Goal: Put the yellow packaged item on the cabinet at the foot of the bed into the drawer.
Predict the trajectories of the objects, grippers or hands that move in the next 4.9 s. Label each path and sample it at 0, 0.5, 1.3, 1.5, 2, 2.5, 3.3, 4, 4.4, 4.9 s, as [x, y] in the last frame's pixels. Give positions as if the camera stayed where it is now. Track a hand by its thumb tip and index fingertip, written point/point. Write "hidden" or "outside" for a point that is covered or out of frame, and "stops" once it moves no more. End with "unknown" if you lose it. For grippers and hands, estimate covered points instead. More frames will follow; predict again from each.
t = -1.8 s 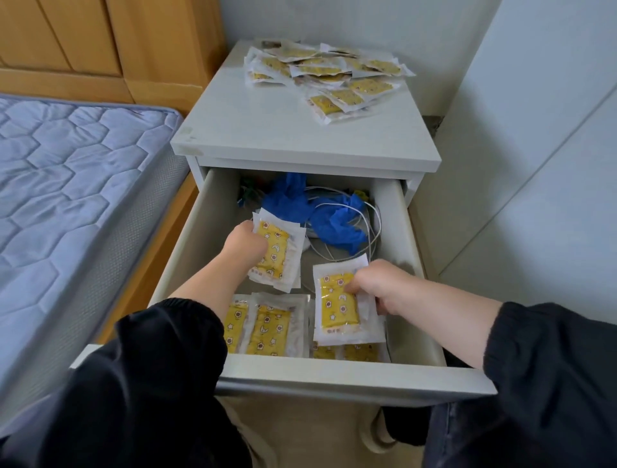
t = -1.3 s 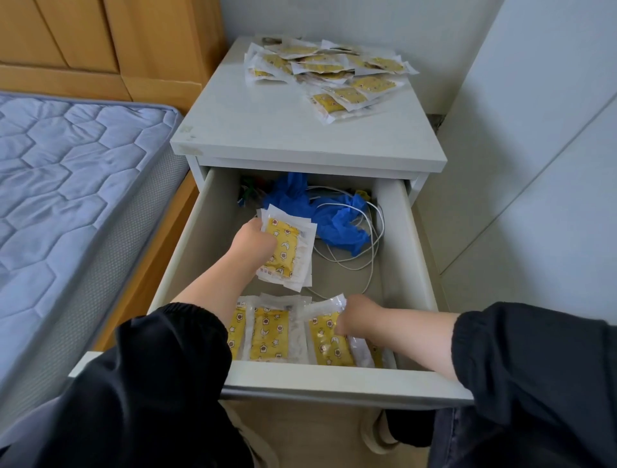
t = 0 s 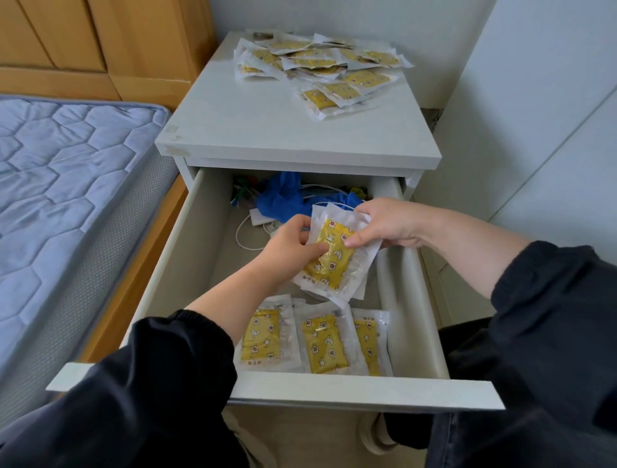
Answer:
yellow packet in clear wrapper: [333, 254] [353, 279] [358, 348] [360, 350] [363, 354] [364, 356] [369, 341] [369, 341] [369, 341] hidden
left hand: [328, 245]/[322, 229] [324, 340]/[330, 303] [310, 325]/[315, 305] [311, 324]/[316, 308] [313, 323]/[323, 307] [292, 310]/[302, 282] [286, 331]/[291, 305] [313, 234]/[319, 217] [315, 127]/[324, 107] [289, 113]/[288, 83]
right hand: [343, 251]/[343, 237] [362, 273]/[365, 261] [349, 323]/[317, 307] [351, 320]/[334, 321] [369, 335]/[343, 333] [360, 337]/[331, 339] [321, 330]/[317, 306] [347, 221]/[339, 203] [372, 119]/[365, 95] [339, 112]/[351, 84]

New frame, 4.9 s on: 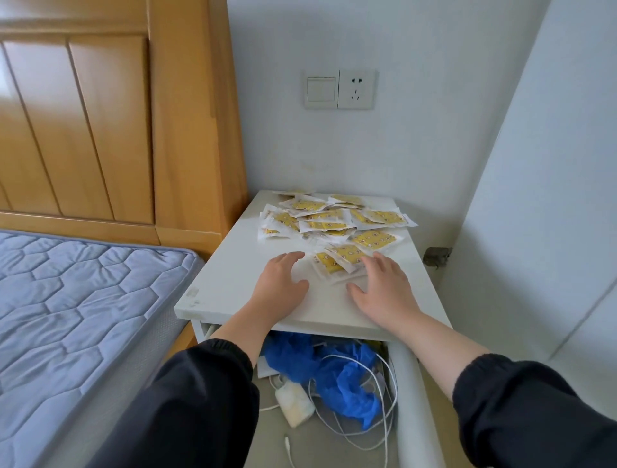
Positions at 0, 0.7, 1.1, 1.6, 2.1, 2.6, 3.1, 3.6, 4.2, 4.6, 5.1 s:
small stack of yellow packets: [338, 259] [334, 256] [324, 262] [318, 271] [291, 257] [305, 262] [306, 262] [295, 261] stops
yellow packet in clear wrapper: [374, 239] [374, 239] [374, 239] [374, 239] [372, 239] [357, 246] [351, 245] [351, 245] [351, 246] [354, 261] [348, 265]
yellow packet in clear wrapper: [384, 217] [384, 217] [384, 217] [384, 217] [384, 217] [384, 217] [383, 217] [373, 241] [361, 246] [368, 263] [362, 268]
left hand: [302, 277]/[303, 250] [304, 248]/[296, 236] [266, 235]/[272, 240] [304, 255]/[298, 260] [264, 246]/[246, 232] [275, 251]/[261, 226] [276, 250]/[263, 226] [266, 252]/[250, 229] [270, 250]/[255, 227] stops
right hand: [349, 279]/[359, 252] [345, 279]/[344, 258] [341, 281]/[334, 259] [335, 282]/[328, 263] [349, 250]/[365, 229] [371, 234]/[379, 221] [368, 225]/[368, 228] [362, 256]/[351, 254] [361, 249]/[355, 230] [355, 270]/[352, 244] [349, 280]/[348, 245]

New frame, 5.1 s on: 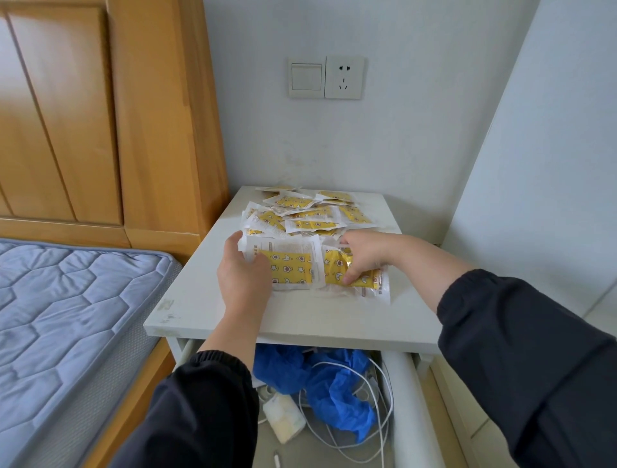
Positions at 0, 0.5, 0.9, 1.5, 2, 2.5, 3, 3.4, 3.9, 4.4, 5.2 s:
small stack of yellow packets: [285, 266] [293, 269] [282, 266] [286, 255] [302, 284] [315, 394] outside outside outside outside outside
yellow packet in clear wrapper: [339, 267] [324, 233] [312, 275] [313, 261] [367, 306] [353, 396] outside outside outside hidden hidden
yellow packet in clear wrapper: [353, 269] [339, 229] [318, 268] [319, 251] [367, 261] [389, 372] [354, 445] [348, 463] outside outside outside
left hand: [254, 253]/[238, 228] [264, 251]/[253, 228] [269, 251]/[268, 240] [283, 252]/[286, 264] [290, 272]/[292, 275] [304, 372]/[302, 382] [291, 446]/[291, 454] [289, 452]/[290, 449] [295, 453]/[301, 451] outside outside
right hand: [340, 284]/[339, 246] [325, 230]/[332, 227] [303, 275]/[314, 253] [315, 263]/[328, 247] [362, 243]/[365, 251] [378, 356]/[373, 349] [348, 419]/[355, 404] [343, 443]/[346, 420] [334, 460]/[337, 439] outside outside

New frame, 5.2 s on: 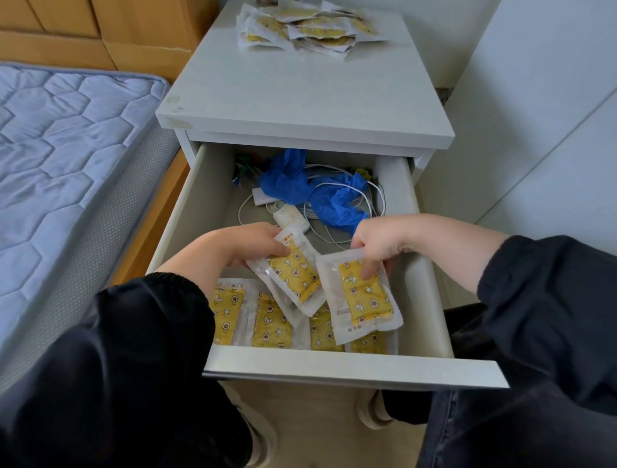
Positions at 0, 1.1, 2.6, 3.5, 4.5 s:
small stack of yellow packets: [293, 271] [284, 254] [268, 323] [267, 318] [267, 318]
yellow packet in clear wrapper: [364, 290] [376, 330] stops
left hand: [290, 252]/[295, 254] [278, 239]/[283, 236] [271, 324]/[289, 282] [321, 301]/[318, 285] [319, 283]/[312, 270]
right hand: [361, 279]/[360, 271] [350, 316]/[337, 309] [343, 303]/[331, 289] [366, 291]/[365, 282] [362, 304]/[379, 291]

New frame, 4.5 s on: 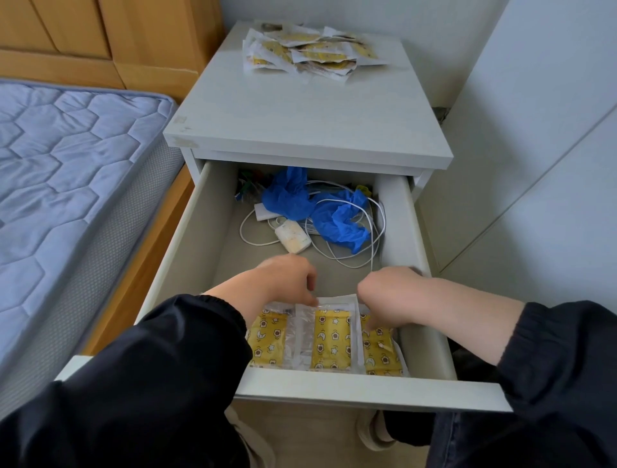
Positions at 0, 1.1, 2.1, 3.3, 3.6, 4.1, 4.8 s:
yellow packet in clear wrapper: [380, 347] [383, 326] hidden hidden hidden hidden hidden
small stack of yellow packets: [324, 54] [324, 54] [324, 54] [307, 62] [308, 65] [309, 73] [309, 64]
left hand: [320, 299]/[313, 286] [314, 104]/[317, 78] [292, 64]/[282, 42] [267, 88]/[272, 71] [281, 71]/[268, 57] [284, 73]/[267, 43] [291, 63]/[292, 57]
right hand: [363, 322]/[380, 309] [385, 112]/[372, 91] [328, 72]/[335, 47] [310, 88]/[318, 65] [313, 76]/[321, 60] [323, 75]/[328, 53] [364, 55]/[358, 62]

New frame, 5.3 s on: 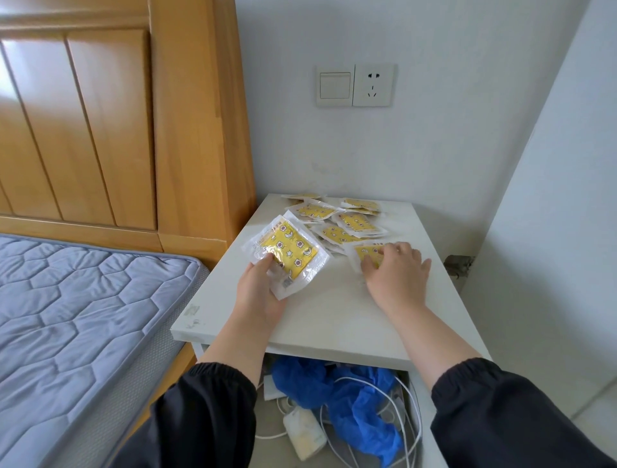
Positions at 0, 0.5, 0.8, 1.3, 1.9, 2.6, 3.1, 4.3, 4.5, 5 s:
small stack of yellow packets: [289, 249] [287, 248] [288, 248] [289, 250] [294, 252] [299, 254] [301, 254] [373, 388] [349, 434] outside
small stack of yellow packets: [376, 256] [345, 267] [348, 274] [370, 309] [378, 297] [351, 263] [350, 265] outside outside outside
yellow packet in clear wrapper: [339, 235] [339, 235] [347, 240] [353, 263] stops
left hand: [277, 255]/[279, 247] [286, 256]/[280, 246] [287, 256]/[281, 246] [290, 259]/[281, 248] [294, 259]/[286, 246] [299, 260]/[288, 245] [299, 261]/[287, 246] [355, 398]/[361, 365] [332, 435]/[335, 405] outside/[256, 463]
right hand: [370, 255]/[380, 256] [346, 262]/[349, 238] [345, 269]/[347, 251] [355, 303]/[362, 262] [372, 283]/[375, 277] [334, 262]/[360, 243] [333, 262]/[361, 244] [431, 366]/[423, 363] [427, 421]/[416, 417] outside/[362, 456]

